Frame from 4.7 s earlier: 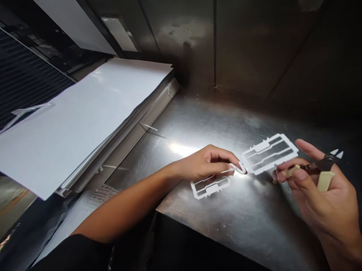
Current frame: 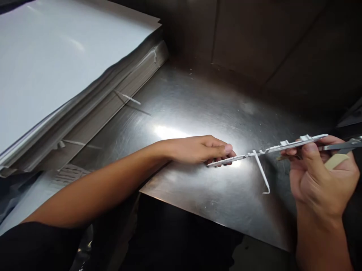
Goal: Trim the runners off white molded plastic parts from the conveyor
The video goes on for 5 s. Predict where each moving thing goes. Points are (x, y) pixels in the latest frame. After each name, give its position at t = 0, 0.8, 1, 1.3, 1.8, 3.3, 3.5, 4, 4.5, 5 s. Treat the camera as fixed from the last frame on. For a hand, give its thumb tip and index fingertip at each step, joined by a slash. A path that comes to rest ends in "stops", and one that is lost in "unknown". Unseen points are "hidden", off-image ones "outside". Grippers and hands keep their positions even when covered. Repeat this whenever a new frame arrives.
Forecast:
side cutters with cream handles: (341, 151) (255, 157) (256, 157) (252, 158) (254, 158) (226, 169) (225, 171) (274, 161) (273, 161) (283, 153)
white molded plastic part with runner: (262, 152) (261, 133) (261, 139) (264, 145) (263, 148) (242, 151) (241, 146) (236, 135) (233, 139) (241, 139)
left hand: (240, 154)/(232, 167) (244, 131)/(228, 131) (245, 137)/(231, 137) (247, 145)/(234, 142) (248, 148)/(235, 145) (245, 157)/(238, 156) (245, 153)/(232, 155) (252, 162)/(239, 155) (248, 153)/(239, 148) (244, 140)/(230, 135)
right hand: (300, 143)/(319, 139) (255, 161)/(247, 157) (253, 162)/(244, 159) (250, 163)/(242, 161) (249, 162)/(245, 171) (218, 177)/(230, 175) (219, 177)/(233, 178) (253, 156)/(254, 152) (251, 160)/(252, 153) (269, 152)/(271, 142)

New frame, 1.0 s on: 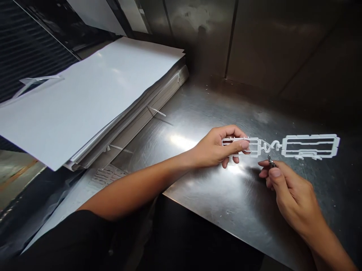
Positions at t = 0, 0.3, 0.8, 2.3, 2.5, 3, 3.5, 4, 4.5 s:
side cutters with cream handles: (271, 165) (268, 166) (270, 166) (241, 177) (240, 178) (292, 170) (291, 170) (302, 162) (276, 164)
white molded plastic part with runner: (276, 146) (279, 152) (279, 155) (257, 158) (256, 153) (250, 142) (247, 147) (256, 146) (260, 148)
left hand: (260, 144)/(246, 144) (262, 151)/(248, 149) (263, 155)/(250, 152) (260, 163)/(253, 163) (260, 160)/(247, 161) (268, 168)/(254, 161) (263, 159)/(253, 155) (258, 147)/(244, 142) (260, 152)/(245, 143)
right hand: (269, 169)/(259, 167) (266, 170)/(257, 169) (265, 169)/(261, 179) (233, 183)/(244, 184) (234, 184)/(247, 186) (268, 164)/(270, 160) (267, 168)/(268, 161) (286, 160)/(288, 150) (273, 167)/(265, 162)

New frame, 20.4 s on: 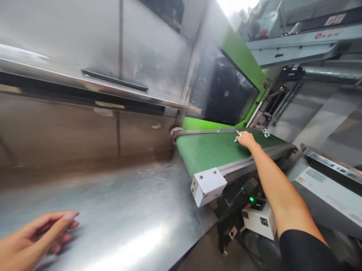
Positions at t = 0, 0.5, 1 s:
side cutters with cream handles: (238, 134) (245, 124) hidden
white molded plastic part with runner: (236, 140) (240, 131) hidden
right hand: (236, 136)/(239, 136) (237, 125)/(241, 128) unknown

